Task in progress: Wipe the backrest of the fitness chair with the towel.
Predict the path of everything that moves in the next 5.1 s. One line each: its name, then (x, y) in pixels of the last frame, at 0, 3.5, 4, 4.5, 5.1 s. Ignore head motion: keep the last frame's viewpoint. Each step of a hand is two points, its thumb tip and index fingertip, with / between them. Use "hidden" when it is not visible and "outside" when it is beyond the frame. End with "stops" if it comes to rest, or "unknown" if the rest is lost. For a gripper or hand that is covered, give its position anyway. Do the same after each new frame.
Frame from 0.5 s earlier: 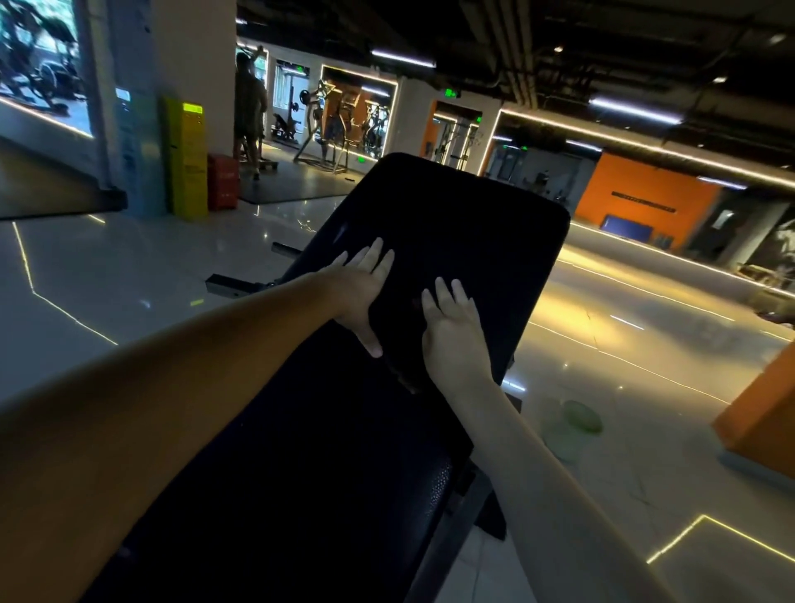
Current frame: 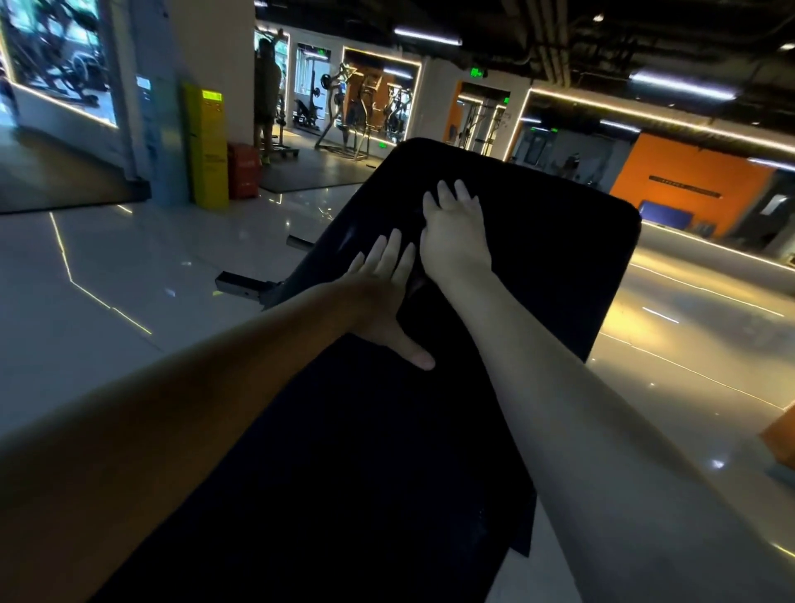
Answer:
dark towel: (425, 276) hidden hidden (412, 241) (441, 284)

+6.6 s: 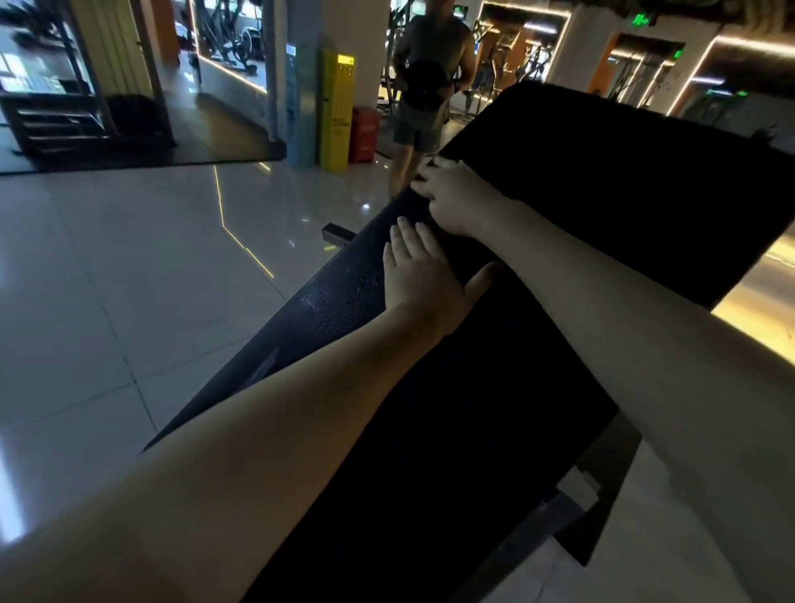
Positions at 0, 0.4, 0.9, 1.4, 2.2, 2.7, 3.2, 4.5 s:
dark towel: (457, 244) (468, 264) (445, 245) (470, 279) (476, 313) (435, 275) (476, 318) (450, 316)
left hand: (488, 264)/(413, 218) (481, 278)/(411, 225) (479, 274)/(406, 228) (464, 292)/(403, 242) (444, 310)/(393, 250) (461, 307)/(395, 249) (449, 331)/(390, 262) (435, 337)/(380, 274)
right hand: (434, 191)/(411, 172) (446, 208)/(423, 183) (425, 200)/(401, 179) (446, 234)/(415, 211) (457, 264)/(425, 235) (410, 225)/(391, 209) (471, 268)/(438, 241) (420, 266)/(389, 242)

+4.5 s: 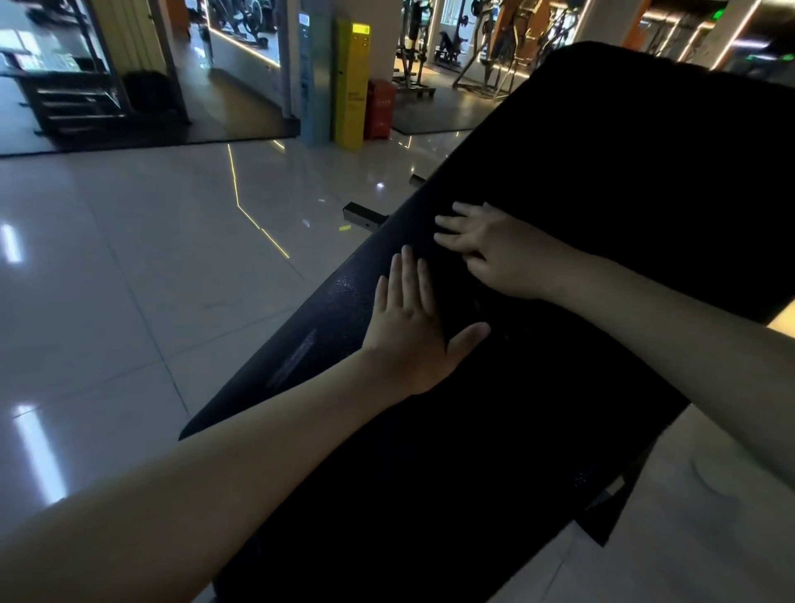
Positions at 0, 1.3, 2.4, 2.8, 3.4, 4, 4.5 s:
dark towel: (494, 301) (422, 293) (396, 360) (444, 287) (361, 359) (358, 335) (297, 392)
left hand: (481, 323)/(420, 256) (444, 370)/(405, 293) (379, 431)/(353, 347) (378, 439)/(353, 351) (365, 450)/(341, 366) (363, 443)/(326, 373) (349, 453)/(310, 399)
right hand: (463, 248)/(430, 223) (392, 248)/(365, 217) (346, 322)/(317, 305) (415, 246)/(391, 223) (314, 338)/(280, 342) (327, 339)/(296, 345) (245, 409)/(215, 425)

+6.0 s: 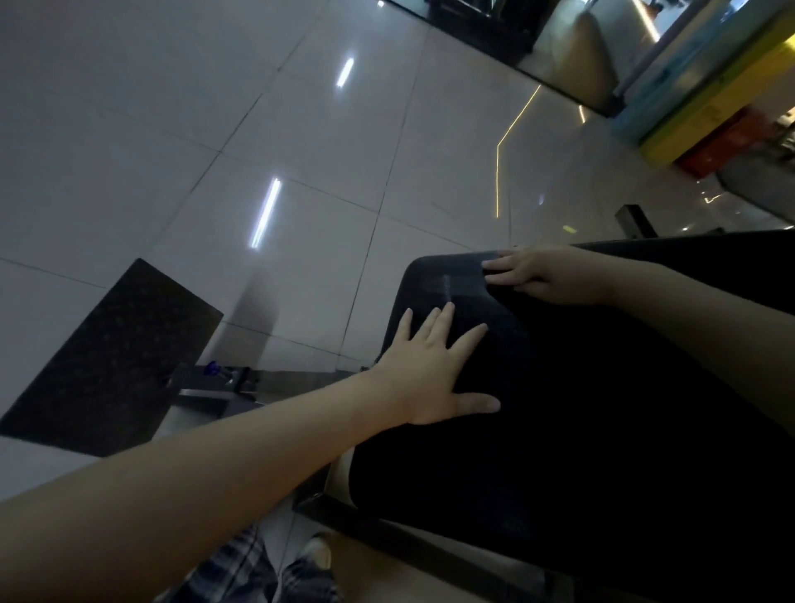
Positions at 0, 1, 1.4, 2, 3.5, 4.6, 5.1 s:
dark towel: (544, 306) (460, 385) (433, 327) (424, 394) (407, 334) (404, 405) (405, 310)
left hand: (497, 403)/(484, 317) (403, 454)/(404, 318) (402, 454)/(405, 319) (386, 448)/(409, 321) (390, 339)/(425, 261) (390, 339)/(416, 257) (389, 337)/(416, 258)
right hand: (515, 282)/(480, 274) (440, 328)/(413, 305) (433, 280)/(427, 264) (433, 359)/(434, 323) (424, 306)/(432, 272) (403, 385)/(409, 346) (414, 265)/(427, 242)

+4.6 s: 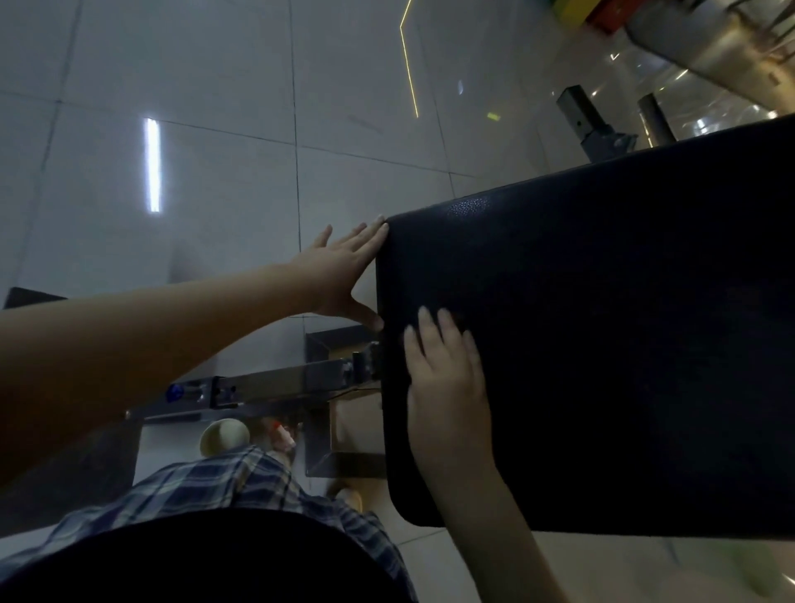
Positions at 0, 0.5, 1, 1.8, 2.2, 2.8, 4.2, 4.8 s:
dark towel: (429, 404) (392, 287) (428, 460) (436, 433) (414, 323) (440, 346) (443, 368) (393, 287)
left hand: (384, 326)/(385, 219) (381, 322)/(385, 218) (384, 326)/(385, 216) (382, 327)/(395, 238) (387, 326)/(395, 239) (491, 509)/(451, 386) (477, 466)/(418, 339) (465, 465)/(415, 329)
right hand: (422, 384)/(413, 334) (391, 233)/(396, 198) (431, 430)/(412, 387) (446, 416)/(430, 370) (424, 268)/(417, 234) (427, 302)/(395, 273) (431, 325)/(397, 299) (377, 239)/(362, 237)

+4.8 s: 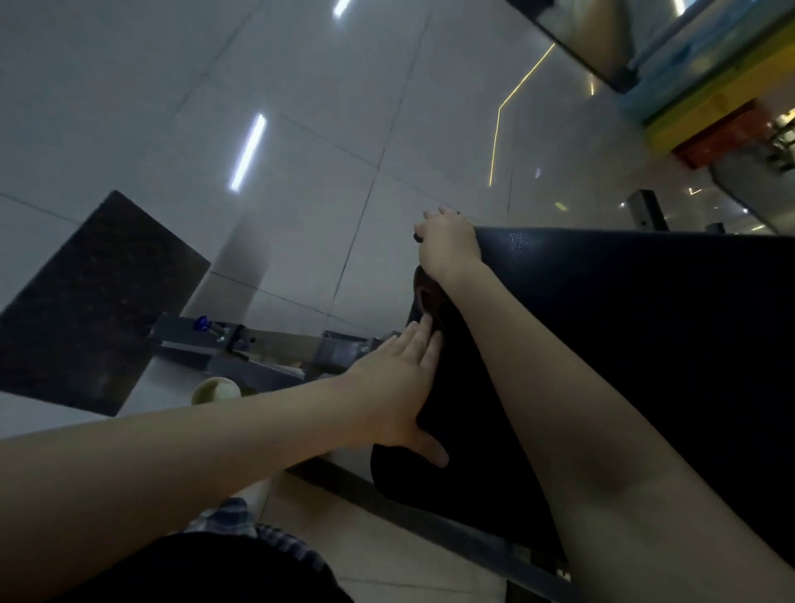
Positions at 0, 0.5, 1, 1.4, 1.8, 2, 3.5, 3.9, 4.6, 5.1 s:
dark towel: (432, 288) (476, 451) (444, 380) (402, 413) (399, 412) (395, 360) (510, 488) outside outside outside
left hand: (451, 455)/(445, 320) (426, 420)/(456, 297) (415, 332)/(498, 255) (406, 306)/(486, 240) (396, 303)/(479, 248) (415, 274)/(480, 247) (654, 414)/(696, 386) outside outside outside
right hand: (434, 240)/(421, 236) (490, 428)/(474, 373) (459, 343)/(464, 325) (415, 352)/(422, 307) (401, 352)/(409, 313) (402, 303)/(413, 270) (561, 467)/(574, 437) outside outside outside

